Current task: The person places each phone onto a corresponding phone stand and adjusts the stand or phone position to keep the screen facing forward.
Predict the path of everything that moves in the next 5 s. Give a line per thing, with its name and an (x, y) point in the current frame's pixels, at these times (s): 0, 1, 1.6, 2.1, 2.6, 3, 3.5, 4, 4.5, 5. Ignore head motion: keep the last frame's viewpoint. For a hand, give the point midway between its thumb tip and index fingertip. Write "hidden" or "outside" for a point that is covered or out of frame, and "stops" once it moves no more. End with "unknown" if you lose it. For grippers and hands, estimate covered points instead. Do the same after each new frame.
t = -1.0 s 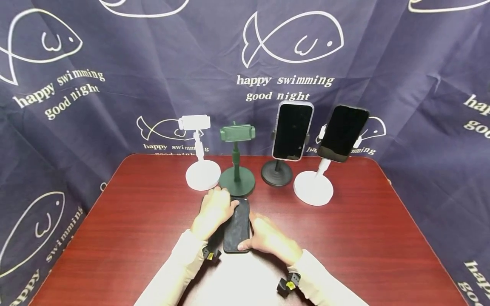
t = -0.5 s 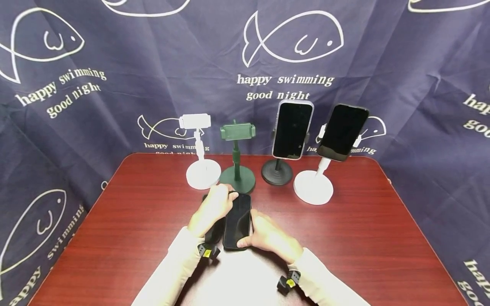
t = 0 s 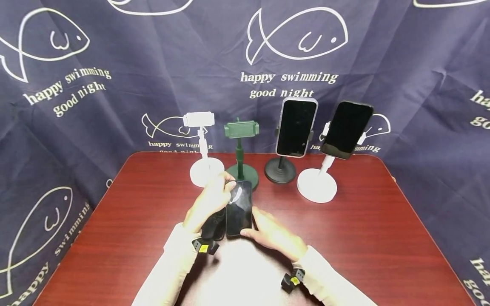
black smartphone: (239, 209) (246, 192) (261, 177) (261, 178) (257, 172) (251, 158) (246, 141) (247, 133) (243, 129) (243, 127)
left hand: (239, 184) (243, 170) (259, 185) (256, 185) (254, 180) (240, 170) (232, 150) (235, 129) (235, 126) (238, 127)
right hand: (247, 221) (252, 203) (267, 191) (269, 191) (268, 187) (260, 172) (254, 155) (255, 146) (252, 140) (255, 132)

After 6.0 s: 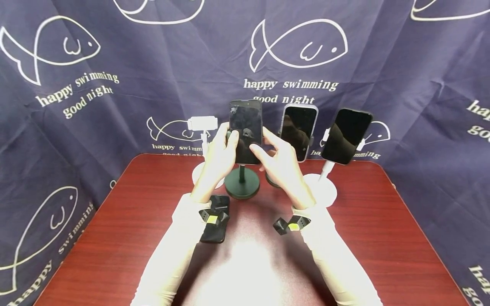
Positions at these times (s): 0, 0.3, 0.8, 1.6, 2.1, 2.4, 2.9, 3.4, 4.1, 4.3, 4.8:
right hand: (259, 135) (266, 134) (263, 137) (262, 137) (264, 134) (265, 136) stops

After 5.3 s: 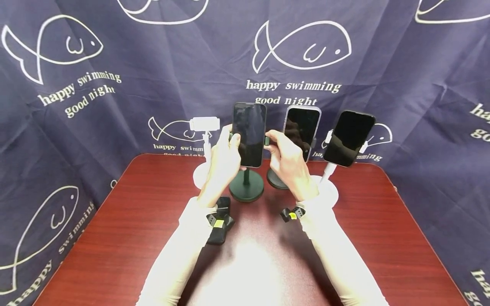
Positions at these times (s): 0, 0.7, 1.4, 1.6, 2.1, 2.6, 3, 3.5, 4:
left hand: (242, 129) (244, 129) (244, 129) (244, 129) (245, 129) (246, 127) (245, 137) (243, 163) (226, 171)
right hand: (272, 139) (271, 137) (266, 135) (265, 135) (263, 135) (263, 131) (263, 144) (256, 169) (245, 181)

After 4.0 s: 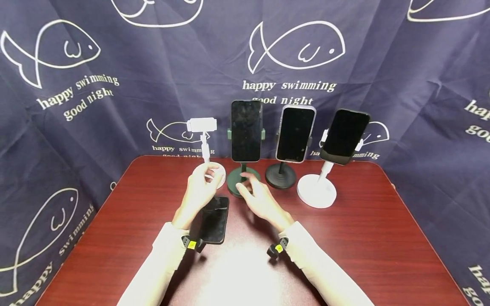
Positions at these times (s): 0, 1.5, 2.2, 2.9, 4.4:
black smartphone: (214, 220) (214, 219) (214, 219) (216, 223) (217, 233)
white phone stand: (205, 153) (206, 154) (204, 156) (200, 163) (196, 169)
left hand: (224, 171) (195, 121) (194, 123) (189, 132) (185, 141)
right hand: (242, 180) (219, 190) (219, 190) (220, 196) (216, 205)

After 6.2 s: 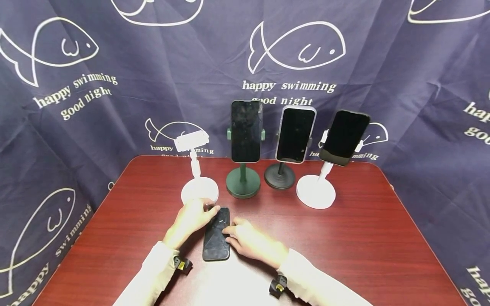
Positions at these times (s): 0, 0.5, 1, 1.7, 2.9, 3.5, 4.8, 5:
black smartphone: (217, 234) (216, 233) (216, 234) (218, 237) (221, 214) (223, 202) (227, 189) (226, 186)
left hand: (221, 208) (222, 213) (221, 215) (222, 211) (221, 190) (223, 184) stops
right hand: (228, 238) (227, 241) (223, 241) (227, 238) (229, 225) (234, 214) (238, 207) (238, 205)

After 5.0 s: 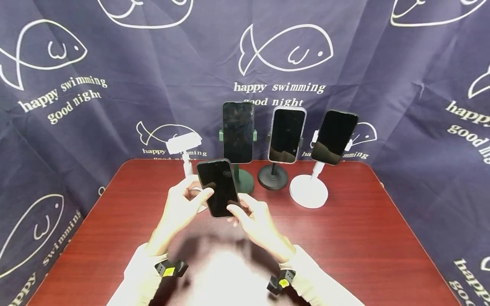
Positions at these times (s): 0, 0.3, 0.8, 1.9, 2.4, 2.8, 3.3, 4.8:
black smartphone: (219, 187) (215, 180) (199, 168) (186, 143) (182, 143) (179, 144) (176, 145) (174, 148)
white phone stand: (188, 168) (188, 168) (188, 168) (188, 168) (188, 168) (187, 177) stops
left hand: (214, 187) (204, 186) (187, 185) (171, 148) (178, 143) (174, 145) stops
right hand: (231, 206) (228, 199) (212, 185) (197, 161) (194, 158) (196, 152) (189, 153) (193, 150)

